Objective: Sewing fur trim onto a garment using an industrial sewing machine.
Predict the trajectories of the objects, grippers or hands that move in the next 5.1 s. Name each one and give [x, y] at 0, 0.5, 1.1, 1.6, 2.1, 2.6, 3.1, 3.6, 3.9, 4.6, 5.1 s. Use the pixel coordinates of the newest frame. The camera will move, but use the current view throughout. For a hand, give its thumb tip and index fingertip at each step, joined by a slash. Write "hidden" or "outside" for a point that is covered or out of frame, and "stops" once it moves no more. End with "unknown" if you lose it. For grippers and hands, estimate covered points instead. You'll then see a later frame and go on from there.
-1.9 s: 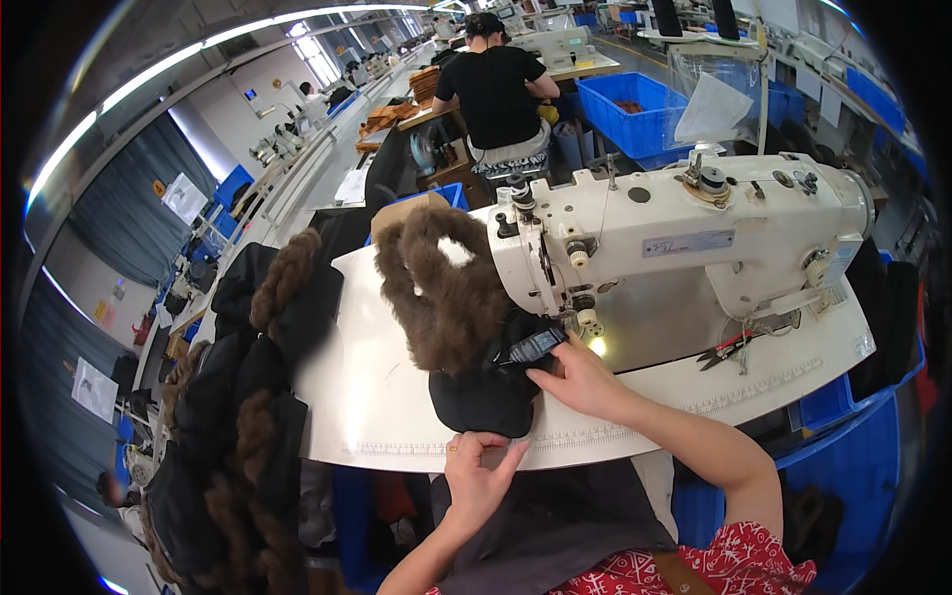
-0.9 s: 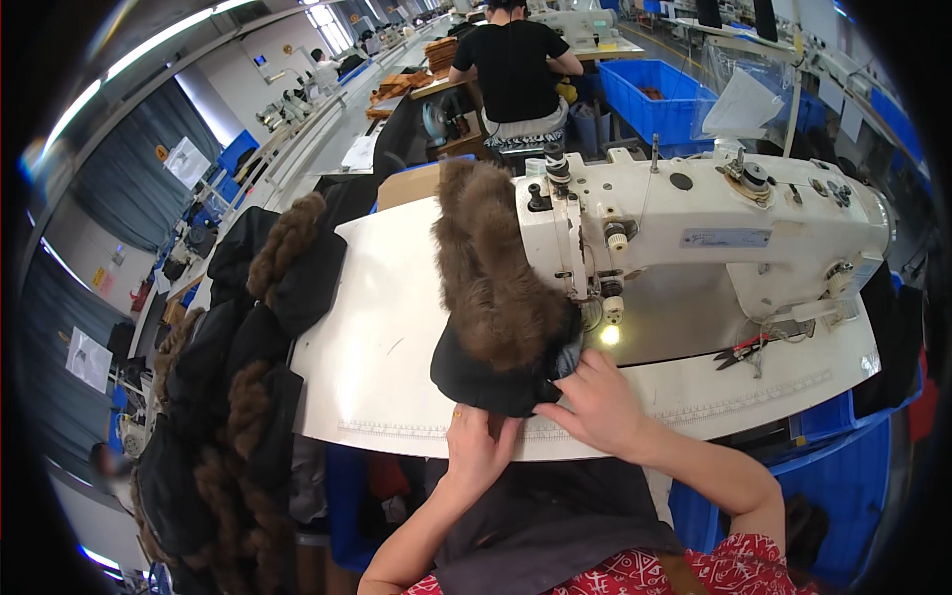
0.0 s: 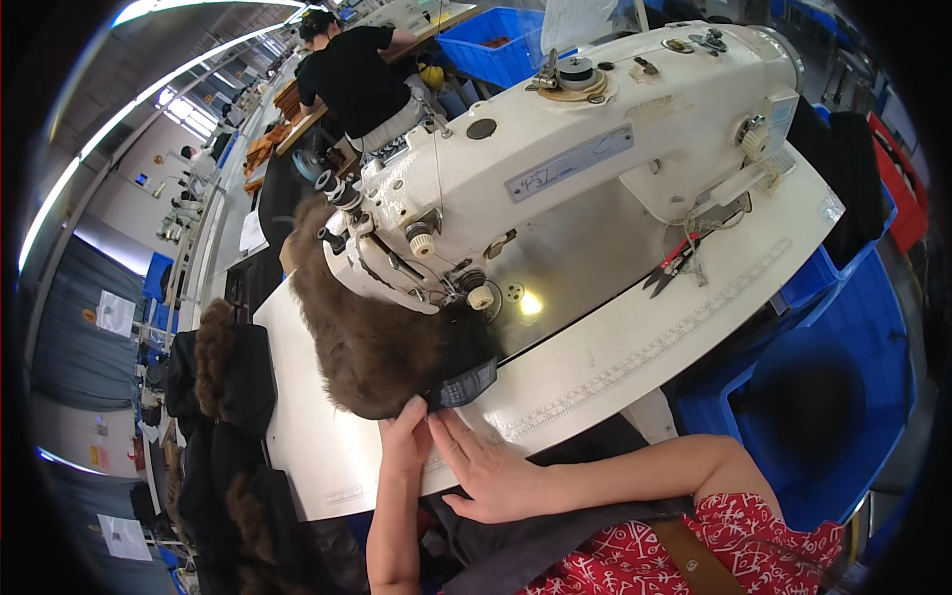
black hood with brown fur trim: [390, 345] [369, 355] [347, 339] [341, 339] [323, 364] [330, 353] [329, 344] [334, 341] [350, 337] [342, 355] [343, 361]
left hand: [407, 396]/[409, 362] [379, 461]/[379, 447] [426, 378]/[433, 359] [439, 390]/[438, 363] [422, 400]/[425, 377] [432, 399]/[432, 377] [441, 357]/[437, 344] [442, 357]/[441, 340] [451, 367]/[446, 352] [464, 392]/[435, 377] [476, 355]/[453, 338]
right hand: [451, 493]/[433, 426] [456, 389]/[460, 345] [490, 369]/[473, 349] [461, 365]/[455, 344] [503, 354]/[492, 341] [492, 380]/[474, 363] [500, 379]/[485, 365] [486, 359]/[472, 341] [470, 350]/[468, 337] [499, 321]/[508, 317] [484, 334]/[497, 324]

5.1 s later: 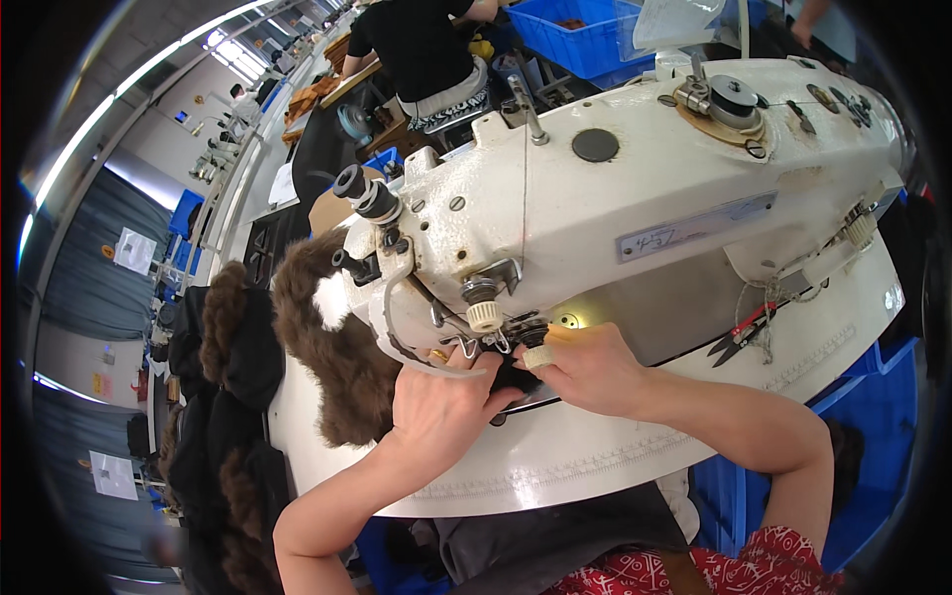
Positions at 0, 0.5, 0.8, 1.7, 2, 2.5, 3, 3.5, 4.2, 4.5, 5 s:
black hood with brown fur trim: [360, 372] [355, 381] [351, 374] [339, 357] [339, 355] [353, 343] [355, 336] [356, 326] [337, 345] stops
left hand: [511, 387]/[489, 365] [489, 371]/[486, 362] [499, 384]/[496, 374] [500, 396]/[486, 377] [490, 398]/[482, 385] [479, 393]/[473, 388] [478, 377]/[476, 372] [491, 382]/[479, 366] [482, 371]/[471, 364] [486, 374]/[464, 376] [493, 374]/[485, 370]
right hand: [525, 366]/[541, 358] [538, 384]/[536, 371] [545, 404]/[537, 393] [547, 381]/[531, 362] [543, 379]/[534, 368] [537, 373]/[529, 361] [524, 374]/[516, 361] [526, 370]/[534, 354] [540, 409]/[533, 389] [539, 409]/[528, 383] [523, 415]/[511, 400]

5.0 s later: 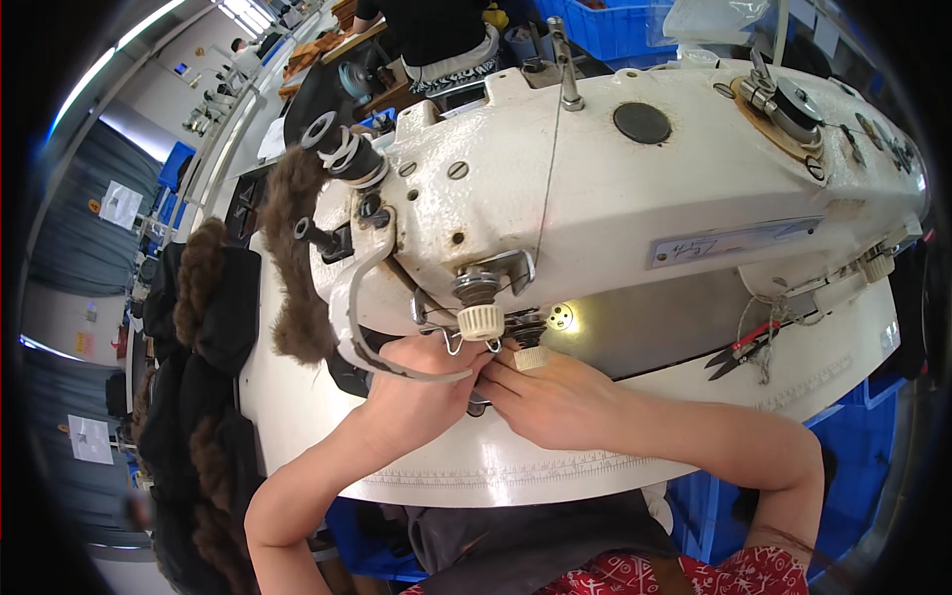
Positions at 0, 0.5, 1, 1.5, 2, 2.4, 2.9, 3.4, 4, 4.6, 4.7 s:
black hood with brown fur trim: [309, 321] [350, 312] [366, 324] [386, 311] [384, 308] [378, 305] [349, 311] [332, 365] [307, 361] [323, 427] [325, 439]
left hand: [475, 360]/[467, 355] [497, 397]/[498, 374] [508, 406]/[511, 370] [511, 403]/[510, 361] [512, 380]/[510, 344] [520, 385]/[515, 357] [470, 397]/[481, 366] [453, 409]/[439, 408] [457, 390]/[447, 363] [446, 408]/[448, 382] [451, 419]/[452, 386]
right hand: [503, 406]/[492, 389] [526, 458]/[531, 432] [574, 368]/[580, 366] [551, 356]/[537, 350] [559, 361]/[541, 344] [549, 365]/[526, 346] [524, 357]/[515, 340] [530, 357]/[539, 351] [506, 376]/[509, 354] [497, 387]/[505, 367] [495, 390]/[502, 370]

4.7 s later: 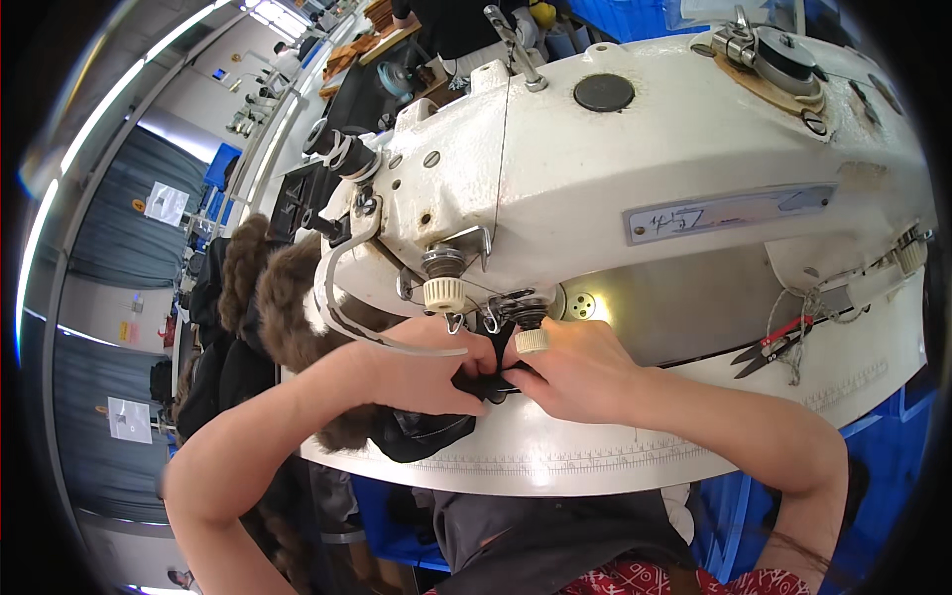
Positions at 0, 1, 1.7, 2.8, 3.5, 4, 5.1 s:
black hood with brown fur trim: [350, 416] [327, 323] [368, 327] [361, 314] [337, 322] [347, 331] [375, 318]
left hand: [472, 404]/[476, 372] [465, 388]/[464, 391] [485, 393]/[483, 380] [501, 365]/[509, 354] [489, 349]/[489, 334] [503, 380]/[517, 355] [520, 382]/[519, 350]
right hand: [519, 379]/[527, 360] [529, 382]/[556, 369] [520, 385]/[520, 374] [541, 373]/[542, 362] [544, 400]/[528, 378] [537, 406]/[535, 387] [577, 382]/[569, 372]

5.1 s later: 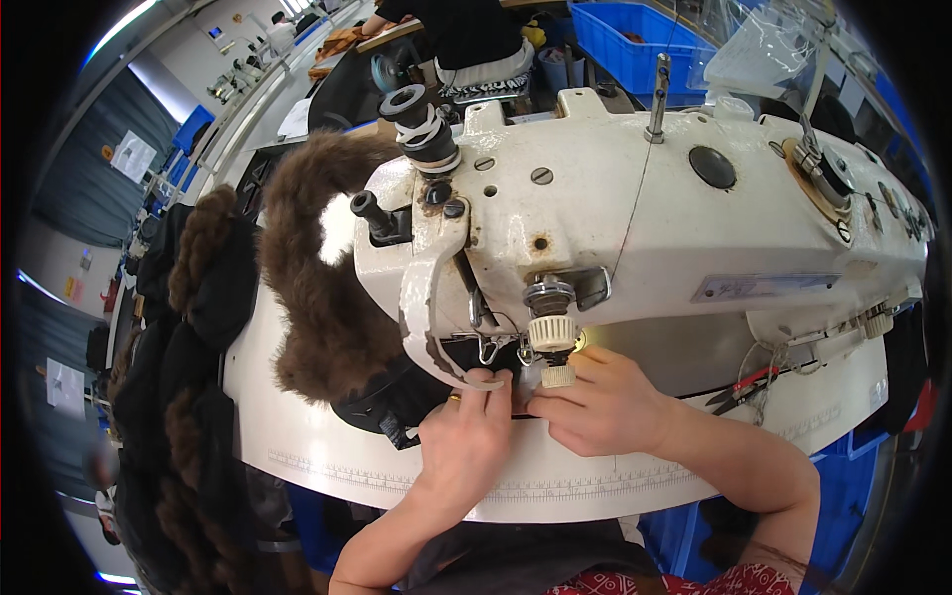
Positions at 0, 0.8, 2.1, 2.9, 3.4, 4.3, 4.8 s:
black hood with brown fur trim: [350, 324] [380, 333] [363, 319] [329, 358] [322, 387] [344, 455] [346, 456]
left hand: [496, 408]/[500, 376] [527, 426]/[521, 404] [471, 429]/[488, 398] [466, 447]/[438, 417] [463, 460]/[457, 418] [460, 403]/[455, 380] [471, 395]/[489, 373]
right hand: [556, 412]/[551, 402] [572, 399]/[574, 397] [514, 387]/[497, 361] [522, 377]/[525, 363] [500, 401]/[498, 387] [490, 437]/[507, 419] [497, 485]/[473, 443]

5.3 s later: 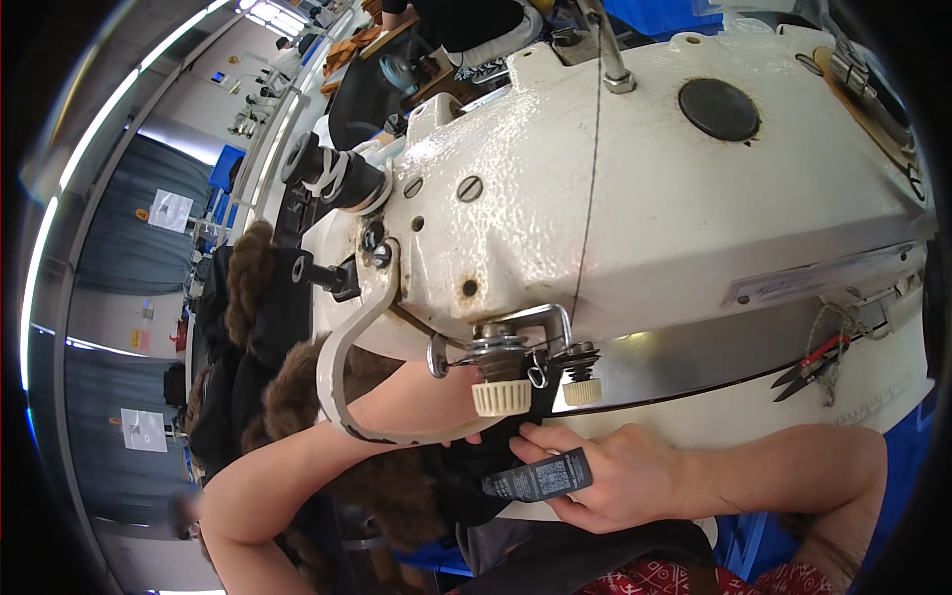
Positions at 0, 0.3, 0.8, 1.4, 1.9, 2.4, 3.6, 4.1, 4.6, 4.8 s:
black hood with brown fur trim: [394, 479] [392, 482] [398, 476] [404, 465] [402, 468] [404, 468] [399, 468] [368, 389] [373, 392] [360, 406]
left hand: [515, 402]/[503, 399] [519, 404]/[512, 400] [518, 393]/[500, 381] [512, 376]/[502, 392] [517, 387]/[501, 393] [527, 384]/[502, 392] [523, 393]/[505, 395] [508, 392]/[492, 380] [513, 387]/[481, 381] [510, 388]/[496, 377]
right hand: [554, 497]/[520, 447] [556, 502]/[519, 456] [547, 482]/[519, 460] [559, 487]/[521, 466] [555, 486]/[519, 465] [553, 486]/[520, 464] [555, 477]/[528, 426] [529, 495]/[506, 420] [569, 437]/[551, 400] [566, 432]/[546, 395]

